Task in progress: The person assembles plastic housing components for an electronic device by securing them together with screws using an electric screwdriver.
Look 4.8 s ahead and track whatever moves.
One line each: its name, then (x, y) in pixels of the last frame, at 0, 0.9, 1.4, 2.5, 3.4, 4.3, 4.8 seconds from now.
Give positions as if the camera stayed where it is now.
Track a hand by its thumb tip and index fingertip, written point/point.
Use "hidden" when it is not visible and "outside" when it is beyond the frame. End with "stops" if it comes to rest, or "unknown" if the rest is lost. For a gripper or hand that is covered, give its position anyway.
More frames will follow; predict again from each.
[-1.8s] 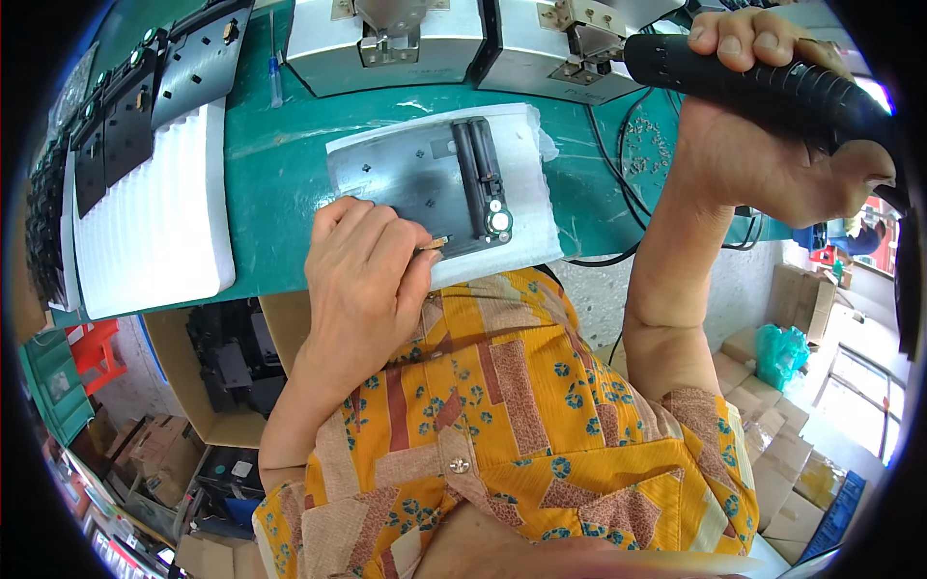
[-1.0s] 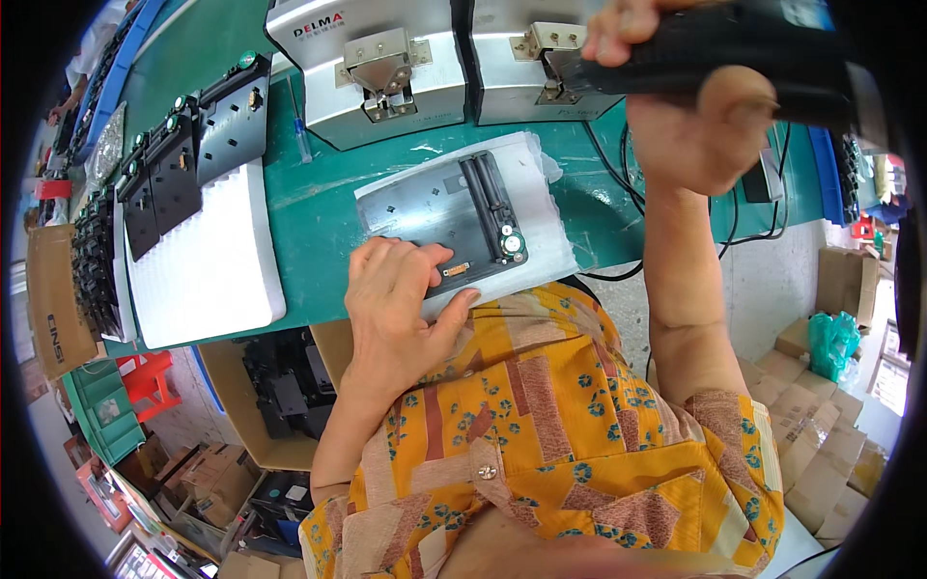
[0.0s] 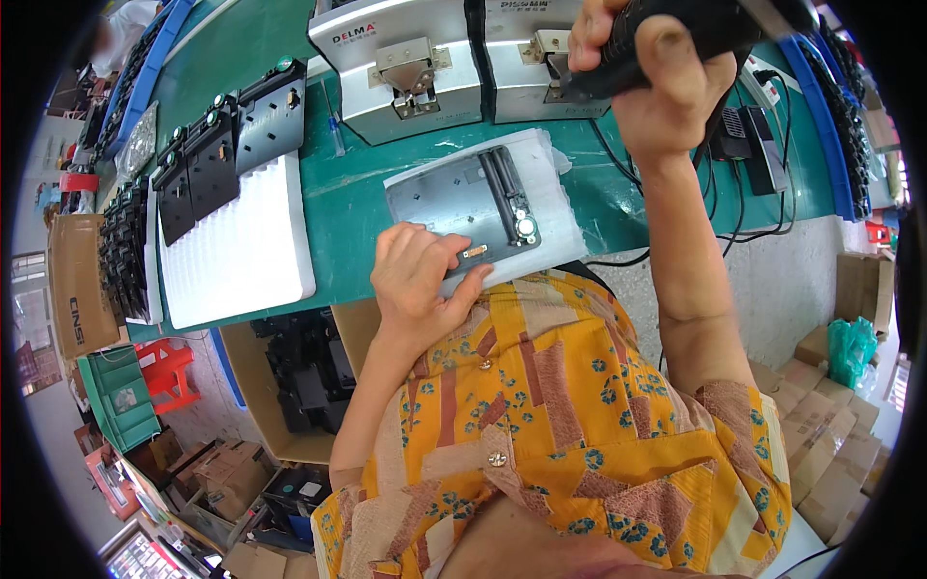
black electric screwdriver: (666, 41) (631, 31) (766, 151) (708, 131) (704, 187) (686, 168) (682, 167)
left hand: (481, 268)/(466, 248) (467, 250)/(449, 238) (470, 250)/(449, 236) (485, 276)/(457, 248) (488, 284)/(459, 254) stops
right hand: (657, 26)/outside (544, 58)/(591, 40) (734, 107)/(729, 76) (677, 129)/(729, 98) (650, 217)/(698, 154) (634, 195)/(682, 115) (625, 187)/(670, 106)

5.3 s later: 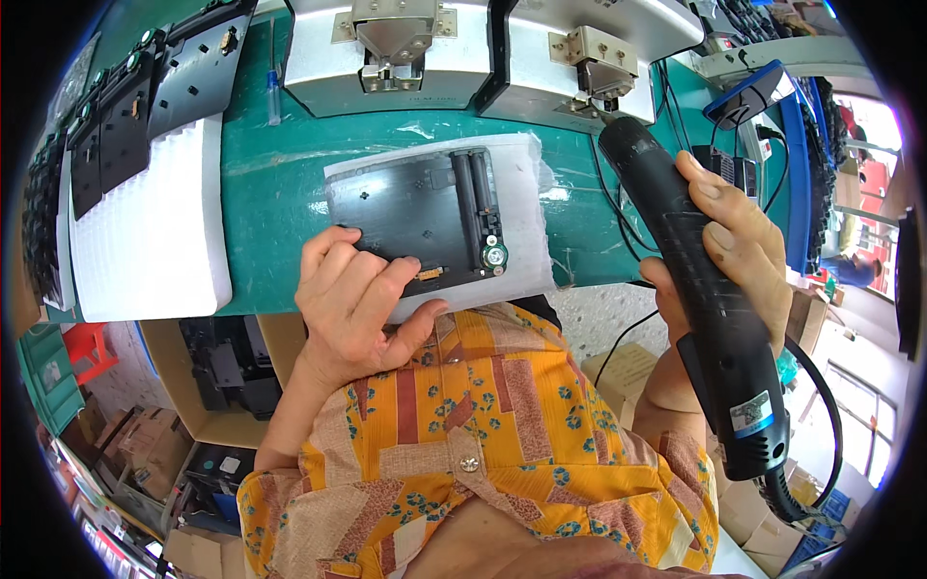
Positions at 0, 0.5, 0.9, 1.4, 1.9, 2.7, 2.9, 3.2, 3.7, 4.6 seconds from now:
black electric screwdriver: (710, 282) (713, 262) (757, 241) (773, 244) (787, 233) (749, 198) (788, 186) (784, 147) (772, 182) (742, 179)
right hand: (636, 279)/(720, 227) (634, 226)/(698, 183) (657, 220)/(726, 154) (724, 215)/(792, 184) (744, 191)/(795, 165) (636, 152)/(711, 97) (746, 132)/(775, 95) (836, 104)/(785, 83) (866, 275)/(840, 188) (818, 251)/(791, 139)

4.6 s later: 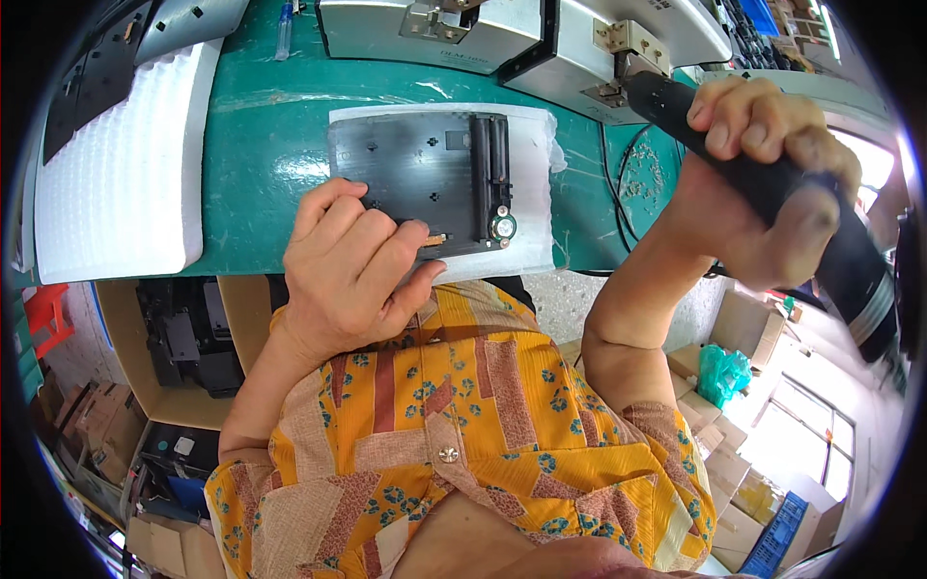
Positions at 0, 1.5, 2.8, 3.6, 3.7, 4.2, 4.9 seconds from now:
black electric screwdriver: (768, 185) (744, 225) (770, 239) (750, 226) (751, 224) (753, 229) (770, 196)
right hand: (822, 254)/(813, 161) (769, 337)/(789, 213) (825, 353)/(831, 252) (790, 304)/(795, 204) (796, 299)/(798, 199) (796, 303)/(794, 210) (838, 246)/(811, 177)

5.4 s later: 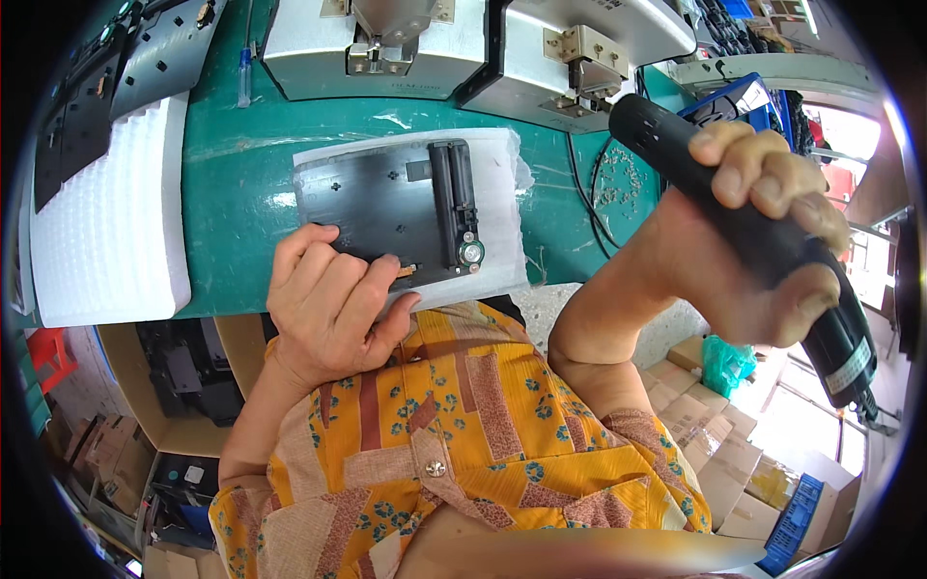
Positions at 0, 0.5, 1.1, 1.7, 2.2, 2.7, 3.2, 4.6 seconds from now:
black electric screwdriver: (756, 234) (754, 186) (761, 256) (728, 273) (762, 289) (704, 235) (667, 206) (725, 232)
left hand: (402, 291)/(392, 265) (401, 291)/(392, 266) (402, 291)/(392, 266) (399, 296)/(383, 267) (457, 259)/(470, 242) (559, 286)/(608, 226) (577, 263)/(595, 221) (513, 226)/(529, 153)
right hand: (828, 335)/(818, 228) (823, 302)/(805, 182) (749, 391)/(792, 205) (769, 346)/(748, 232) (651, 281)/(681, 208) (594, 279)/(661, 223) (720, 200)/(729, 200) (558, 316)/(552, 321)

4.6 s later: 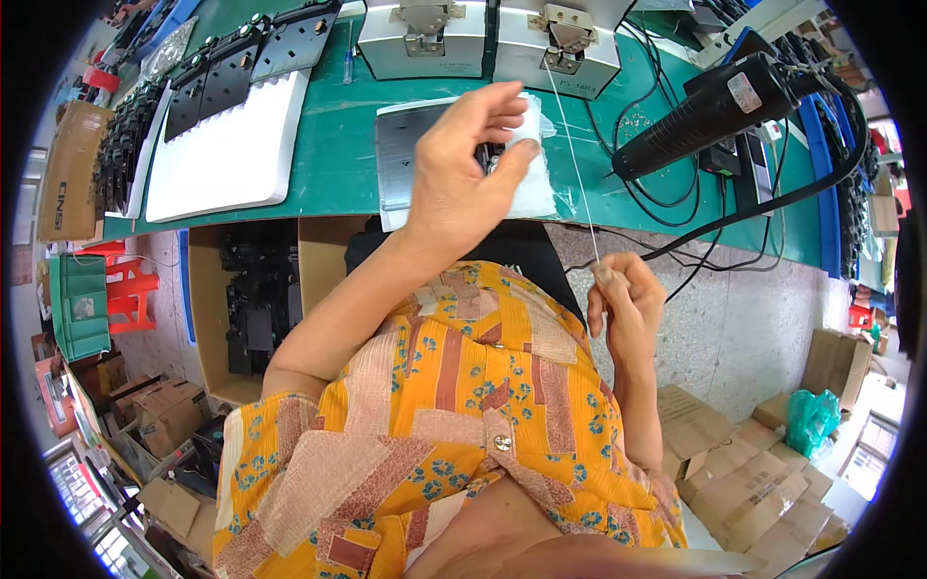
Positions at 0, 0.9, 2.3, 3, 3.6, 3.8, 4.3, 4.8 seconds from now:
long thin metal wire: (589, 220) (586, 229) (580, 194) (553, 198) (566, 186) (573, 209) (577, 220) (567, 213)
left hand: (529, 151)/(523, 89) (390, 153)/(377, 124) (378, 167)/(367, 142) (384, 171)/(376, 147) stops
right hand: (601, 268)/(597, 276) (591, 274)/(586, 278) (574, 141)/(551, 126) (556, 101)/(530, 91) (567, 87)/(537, 79) (565, 99)/(537, 92) (566, 110)/(537, 102) (562, 85)/(536, 76)

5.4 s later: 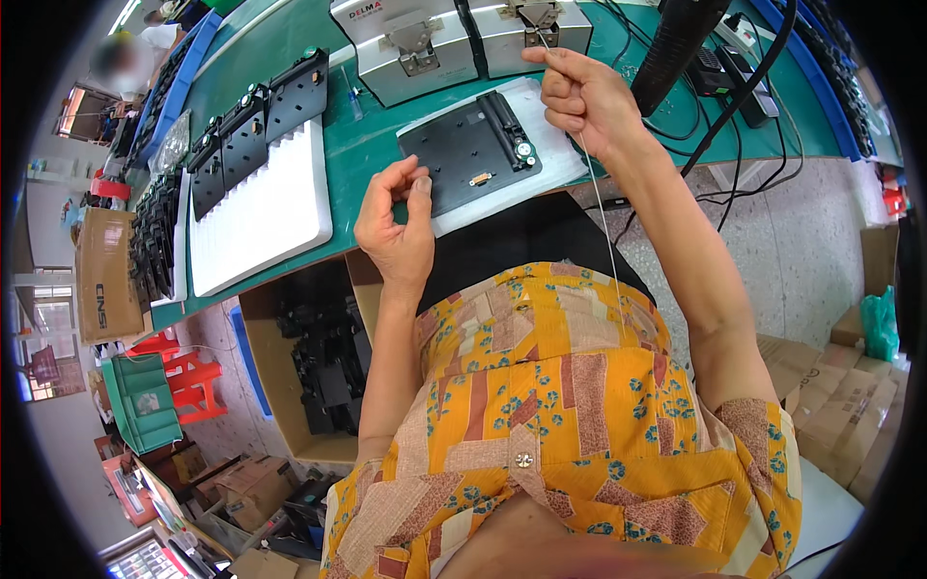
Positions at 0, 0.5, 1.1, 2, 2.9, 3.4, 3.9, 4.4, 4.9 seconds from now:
long thin metal wire: (589, 162) (633, 169) (607, 172) (609, 162) (593, 111) (591, 135) (586, 121) (617, 148) (700, 244)
left hand: (422, 180)/(411, 162) (422, 179)/(413, 162) (419, 177)/(409, 160) (594, 232)/(616, 210) (408, 133)/(408, 114) (410, 129)/(409, 111) (418, 130)/(413, 113) (459, 127)/(456, 106) (484, 140)/(489, 122)
right hand: (554, 57)/(528, 57) (574, 76)/(547, 81) (549, 68)/(525, 70) (556, 63)/(533, 71) (565, 81)/(541, 96) (578, 116)/(552, 135) (553, 65)/(525, 75) (612, 138)/(580, 153) (736, 235)/(688, 229)

